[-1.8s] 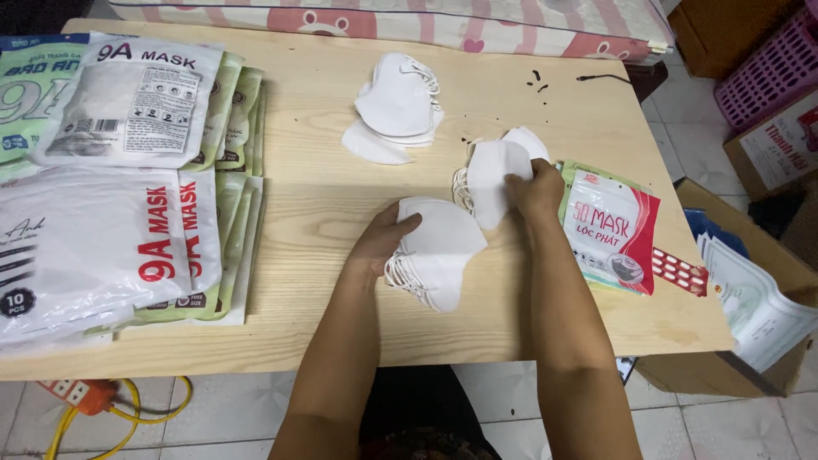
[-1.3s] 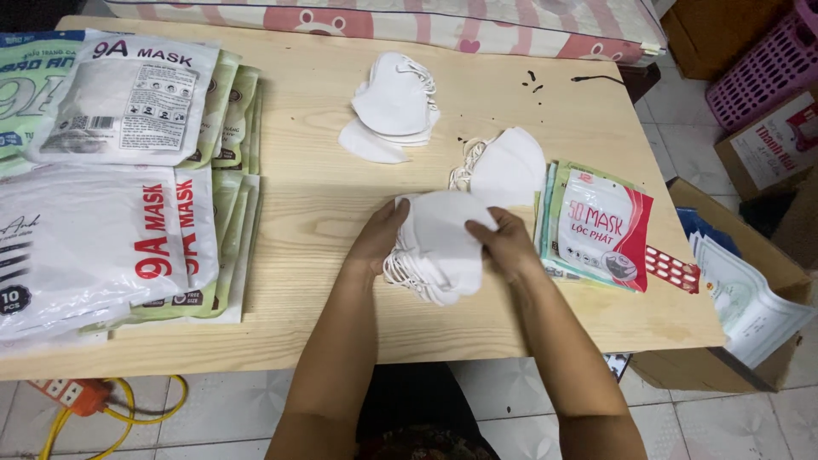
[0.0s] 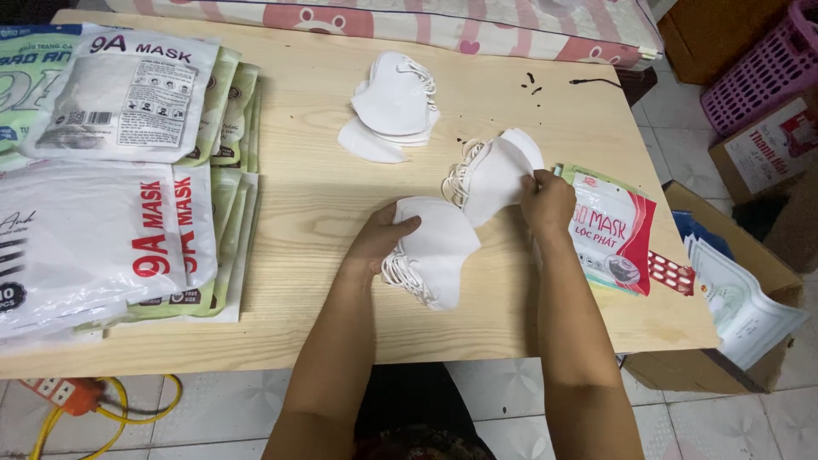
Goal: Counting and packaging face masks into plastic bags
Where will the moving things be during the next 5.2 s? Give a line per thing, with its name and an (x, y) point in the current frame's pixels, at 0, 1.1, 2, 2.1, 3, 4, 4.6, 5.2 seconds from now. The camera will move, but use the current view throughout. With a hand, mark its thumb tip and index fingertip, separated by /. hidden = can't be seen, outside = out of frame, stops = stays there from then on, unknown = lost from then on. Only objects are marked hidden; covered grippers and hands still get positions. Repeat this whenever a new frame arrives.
stack of white face masks: (433, 248) (434, 252) (420, 260) (423, 263) (430, 250) (430, 213) (435, 218) (428, 248)
white face mask with dark speck: (495, 180) (499, 181) (463, 233) (452, 243) hidden hidden hidden hidden
left hand: (423, 218)/(422, 203) (424, 224)/(423, 211) (416, 209)/(416, 204) (413, 204)/(416, 202) (401, 189)/(413, 190) (409, 193)/(425, 187) (405, 198)/(422, 193) (411, 201)/(423, 205)
right hand: (529, 178)/(533, 177) (511, 198)/(536, 176) (484, 215)/(488, 212) (475, 222)/(478, 219) (454, 248)/(453, 232) (432, 241)/(448, 225) (435, 243)/(452, 225) (456, 237)/(448, 227)

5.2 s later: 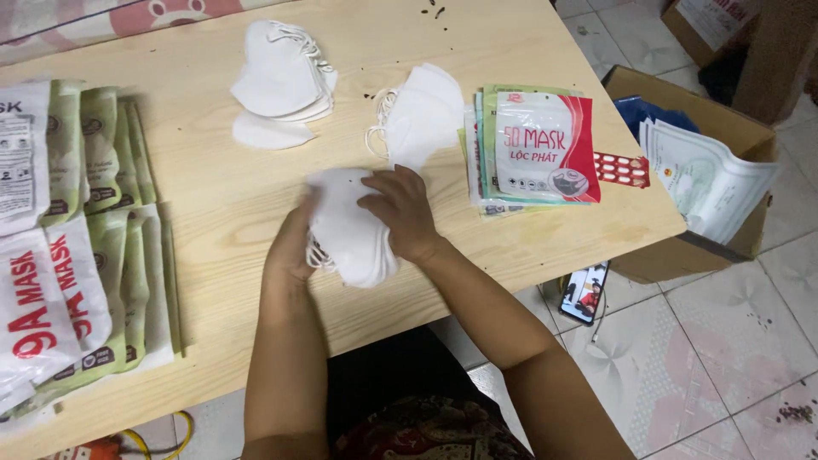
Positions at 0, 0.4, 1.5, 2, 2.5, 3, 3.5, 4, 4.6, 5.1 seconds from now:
stack of white face masks: (348, 227) (353, 227) (329, 227) (328, 226) (338, 224) (344, 215) (337, 223) stops
left hand: (308, 185)/(335, 182) (342, 215)/(333, 192) (281, 175)/(317, 188) (278, 169)/(317, 194) (276, 167)/(318, 180) (281, 172)/(311, 178) (304, 173)/(322, 178) (308, 177)/(320, 186) stops
right hand: (372, 208)/(361, 199) (398, 176)/(387, 159) (350, 247)/(346, 217) (369, 216)/(353, 206) (382, 204)/(356, 206) (377, 216)/(357, 203) (352, 246)/(346, 206) (360, 233)/(346, 207) (359, 227)/(346, 216) (359, 224)/(346, 206)

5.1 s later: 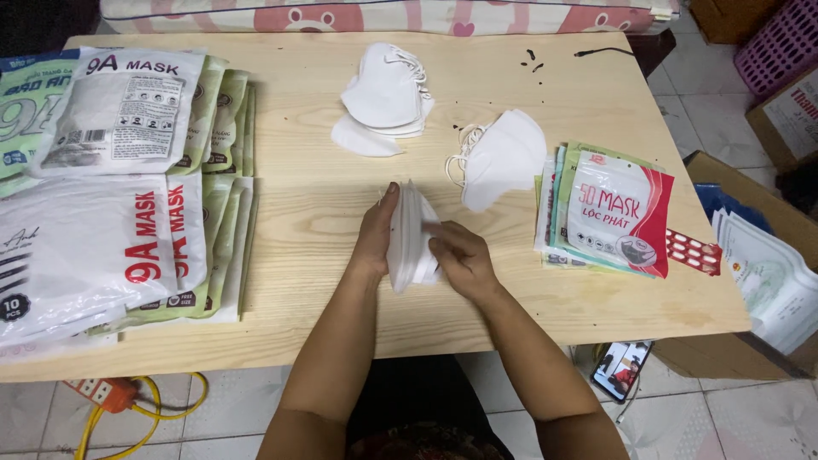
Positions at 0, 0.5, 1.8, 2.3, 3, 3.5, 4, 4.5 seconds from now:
right hand: (435, 241)/(427, 222) (412, 269)/(421, 234) (434, 234)/(434, 209) (431, 242)/(431, 220) (438, 241)/(433, 219) (437, 237)/(438, 206) (432, 245)/(432, 227) (441, 235)/(438, 209)

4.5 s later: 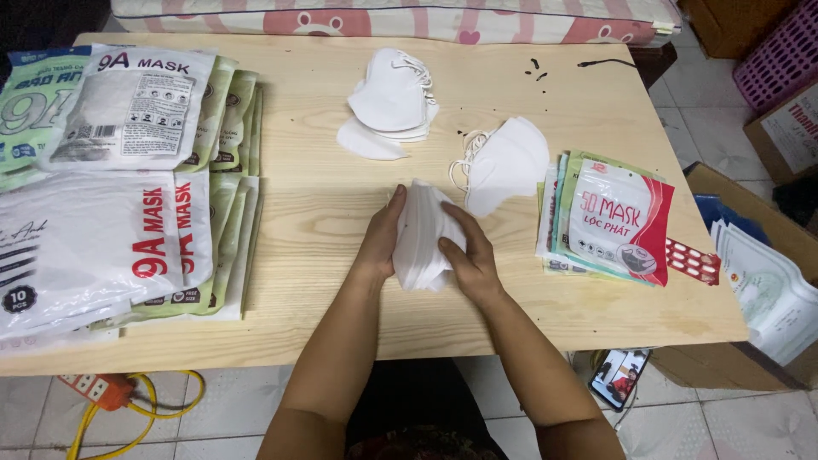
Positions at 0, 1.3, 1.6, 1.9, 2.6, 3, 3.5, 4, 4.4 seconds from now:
stack of white face masks: (424, 236) (425, 236) (427, 237) (427, 236) (429, 237) (428, 236) (435, 236) (559, 117) (424, 242)
left hand: (405, 185)/(420, 198) (407, 184)/(419, 200) (408, 185)/(419, 200) (408, 183)/(420, 199) (408, 186)/(418, 200) (409, 185)/(419, 199) (409, 189)/(414, 196) (395, 193)/(378, 183) (451, 246)/(430, 247)
right hand: (444, 239)/(442, 213) (445, 239)/(441, 216) (448, 235)/(440, 216) (437, 245)/(440, 216) (438, 247)/(440, 221) (449, 237)/(444, 211) (444, 244)/(456, 199) (554, 147)/(574, 122) (460, 267)/(478, 253)

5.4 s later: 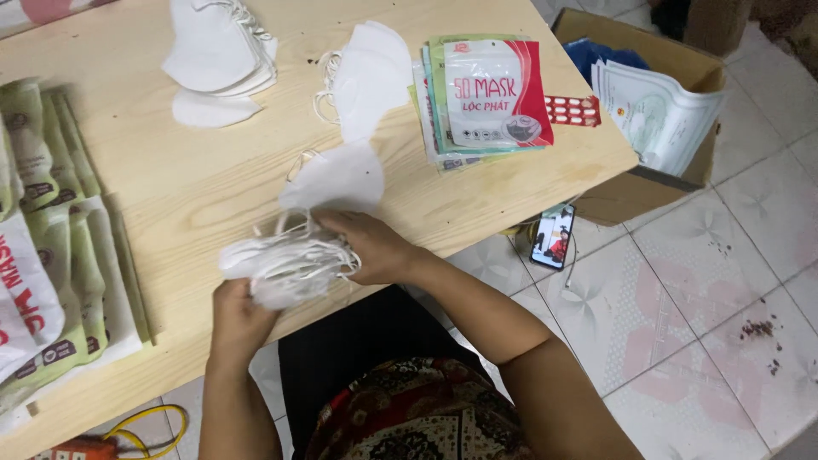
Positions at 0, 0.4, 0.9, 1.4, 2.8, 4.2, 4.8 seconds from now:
stack of white face masks: (288, 264) (280, 262) (291, 275) (255, 270) (233, 252) (236, 259) (196, 270)
light green mask bag: hidden hidden hidden hidden hidden (481, 102) (335, 196)
left hand: (287, 289)/(276, 271) (285, 273)/(259, 246) (275, 254)/(256, 245) (261, 243)/(262, 251) (265, 261)/(267, 257) (267, 266)/(267, 263) (250, 288)/(224, 273)
right hand: (330, 271)/(303, 226) (307, 272)/(289, 216) (306, 277)/(296, 213) (325, 233)/(315, 196) (483, 154)/(472, 139) (467, 138)/(451, 125) (295, 271)/(273, 243)

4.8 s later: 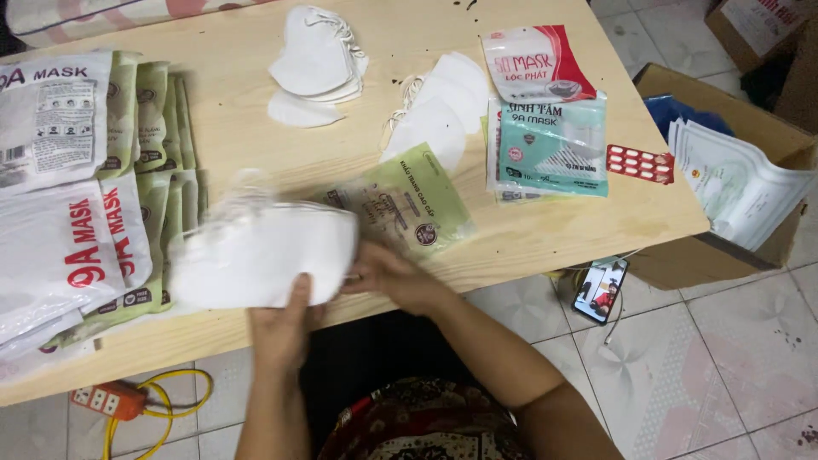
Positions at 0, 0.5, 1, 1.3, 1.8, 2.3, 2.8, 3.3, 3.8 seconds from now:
stack of white face masks: (266, 253) (495, 210) (485, 234) (443, 274) (474, 221) (482, 212) stops
light green mask bag: (399, 208) (386, 217) (327, 228) (327, 228) (327, 228) (312, 227) stops
left hand: (308, 279)/(287, 260) (409, 286)/(392, 241) (370, 273)/(364, 245) (414, 267)/(408, 241) (417, 230)/(374, 196) (367, 234)/(355, 210) (386, 234)/(364, 218) (373, 231)/(364, 231) (351, 230)/(351, 225)
right hand: (351, 271)/(334, 242) (503, 213)/(510, 202) (502, 240)/(506, 223) (466, 275)/(466, 256) (494, 234)/(499, 213) (503, 232)/(512, 206) stops

